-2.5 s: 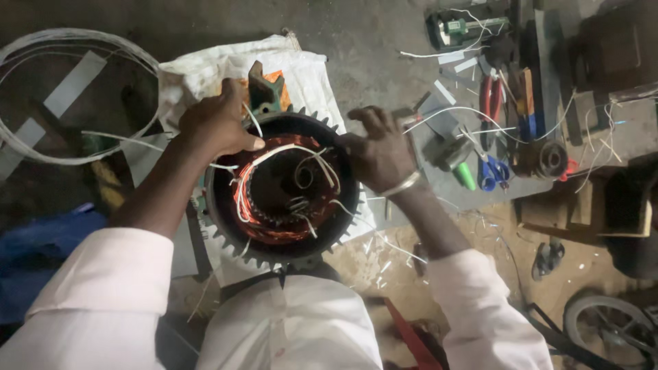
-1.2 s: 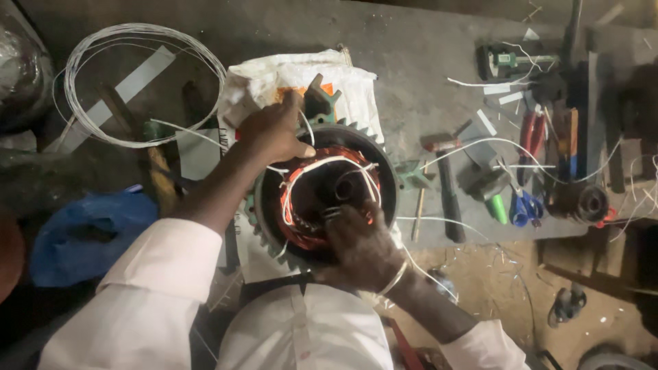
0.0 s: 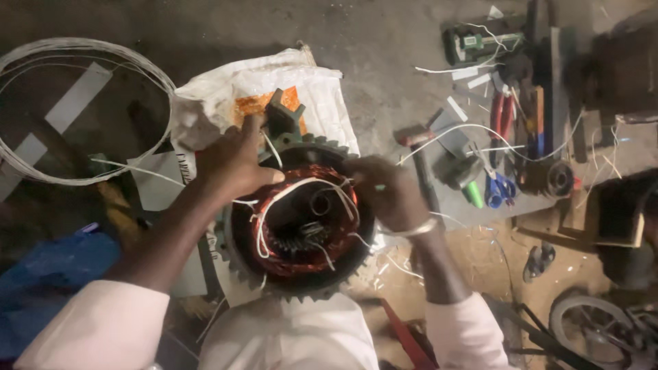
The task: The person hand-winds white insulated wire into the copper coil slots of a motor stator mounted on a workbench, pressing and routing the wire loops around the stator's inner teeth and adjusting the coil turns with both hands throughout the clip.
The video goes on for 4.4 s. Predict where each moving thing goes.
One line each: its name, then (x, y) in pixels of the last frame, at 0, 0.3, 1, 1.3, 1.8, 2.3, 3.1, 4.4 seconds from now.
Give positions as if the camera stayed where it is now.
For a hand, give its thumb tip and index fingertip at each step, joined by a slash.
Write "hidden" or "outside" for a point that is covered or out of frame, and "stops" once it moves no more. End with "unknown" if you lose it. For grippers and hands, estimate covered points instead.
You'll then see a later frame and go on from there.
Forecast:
white insulated lead wire: (389, 259) (374, 247) (362, 226) (369, 233) (371, 229) (361, 222) (364, 233) (368, 243)
left hand: (280, 179)/(258, 117) (275, 174)/(255, 114) (274, 164)/(253, 110) (277, 167)/(254, 127) (394, 270)/(396, 261) (410, 250)/(405, 244) (391, 238)/(393, 228) (208, 229)/(202, 209)
right hand: (356, 179)/(349, 162) (387, 204)/(377, 192) (379, 237)/(373, 227) (390, 249)/(382, 242) (416, 269)/(428, 260) (354, 262)/(360, 257) (361, 263)/(364, 254) (451, 204)/(441, 204)

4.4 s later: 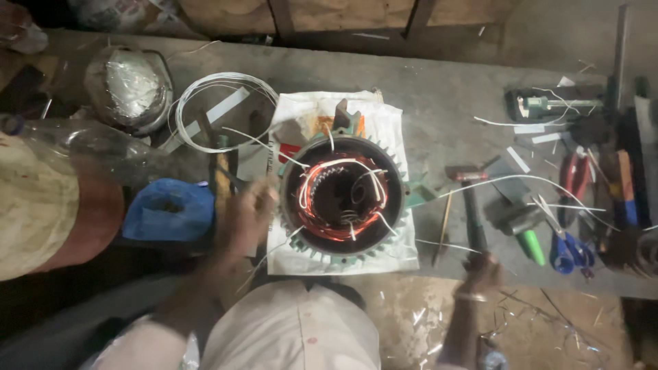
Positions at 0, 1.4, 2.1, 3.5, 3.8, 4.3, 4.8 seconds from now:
thin white lead wire: (261, 261) (273, 252) (268, 246) (257, 240) (261, 242) (192, 237) (192, 237)
left hand: (272, 197)/(273, 184) (264, 268)/(264, 263) (248, 283)/(253, 262) (276, 233)/(287, 225) (280, 240)/(290, 234) (249, 161)/(248, 137) (263, 149)/(270, 141)
right hand: (500, 245)/(491, 246) (309, 302)/(303, 287) (268, 275)/(262, 256) (279, 274)/(280, 239) (283, 277)/(284, 242) (277, 272)/(273, 251) (322, 302)/(321, 292)

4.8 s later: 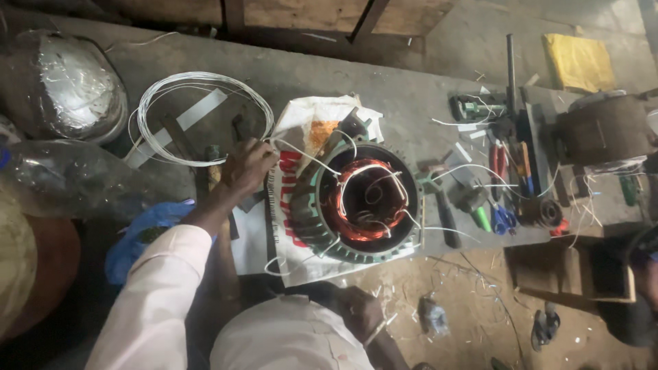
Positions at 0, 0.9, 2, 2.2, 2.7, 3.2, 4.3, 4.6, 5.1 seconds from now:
long white sleeved lead wire: (303, 153) (311, 161) stops
left hand: (279, 159)/(284, 150) (303, 145)/(308, 143) (297, 140)/(300, 143) (305, 144)/(310, 156) (312, 153)/(311, 163) (285, 168)/(270, 160) (304, 192)/(295, 177) (309, 185)/(300, 171) (313, 180)/(306, 164)
right hand: (338, 300)/(335, 291) (346, 300)/(344, 291) (348, 300)/(347, 288) (348, 301)/(346, 288) (359, 295)/(359, 284) (443, 234)/(433, 232) (408, 237)/(409, 246) (406, 230)/(406, 240) (413, 226)/(408, 228)

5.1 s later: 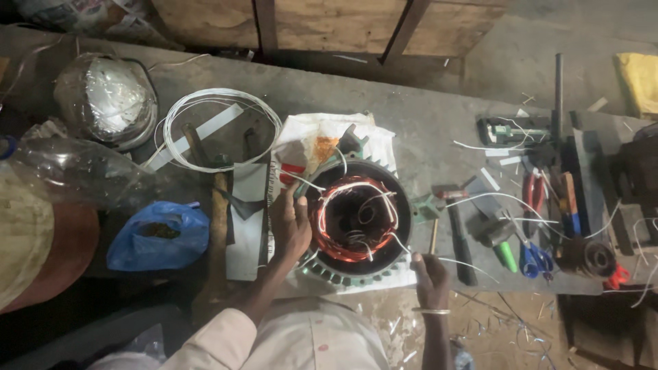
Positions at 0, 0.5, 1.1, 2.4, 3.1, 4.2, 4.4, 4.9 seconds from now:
long white sleeved lead wire: (299, 178) (299, 178) (296, 178) (300, 168) (280, 167) (265, 150) stops
left hand: (304, 195)/(299, 178) (287, 183)/(295, 181) (272, 148)/(287, 159) (284, 151)/(269, 153) (240, 173)/(265, 175) (321, 290)/(324, 248) (322, 284)/(322, 252) (321, 271)/(323, 254)
right hand: (417, 255)/(413, 257) (437, 266)/(440, 266) (431, 321)/(433, 320) (407, 316)/(409, 313) (462, 279)/(444, 273) (311, 293)/(338, 256) (311, 292)/(331, 253) (313, 241)/(328, 208)

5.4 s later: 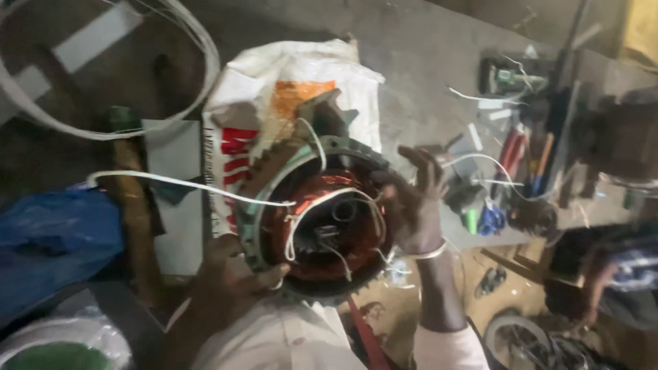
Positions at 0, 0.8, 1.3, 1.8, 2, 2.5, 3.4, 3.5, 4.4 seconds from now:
long white sleeved lead wire: (190, 184) (190, 184) (190, 184) (207, 196) (213, 200) (229, 211) (172, 177) stops
left hand: (276, 280)/(281, 270) (283, 284)/(284, 258) (290, 284)/(291, 251) (282, 279)/(288, 252) (283, 277)/(292, 246) (282, 275)/(289, 248) (283, 277)/(284, 259) stops
right hand: (381, 190)/(375, 177) (355, 185)/(378, 170) (333, 212)/(340, 188) (150, 175)/(117, 163) (113, 209)/(94, 187) (111, 162)/(179, 144) (284, 297)/(307, 260) (283, 296)/(306, 259) (275, 303)/(299, 262)

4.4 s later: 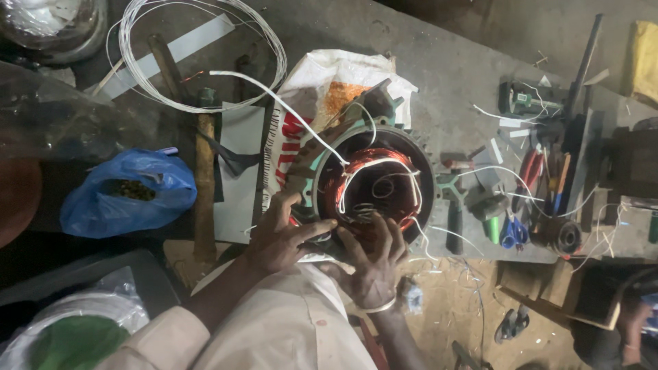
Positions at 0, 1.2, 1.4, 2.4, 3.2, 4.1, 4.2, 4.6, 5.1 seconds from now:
left hand: (323, 248)/(332, 220) (320, 252)/(326, 231) (319, 259)/(326, 234) (330, 249)/(334, 219) (358, 153)/(346, 105) (369, 160)/(362, 105) (368, 160)/(361, 104) (384, 157)/(373, 99) (384, 157)/(371, 96)
right hand: (319, 266)/(343, 230) (376, 174)/(383, 152) (431, 168)/(420, 168) (380, 183)/(394, 162) (385, 172)/(383, 152) (416, 193)/(408, 183) (414, 191)/(405, 182) (407, 187)/(405, 178) (401, 225)/(408, 212)

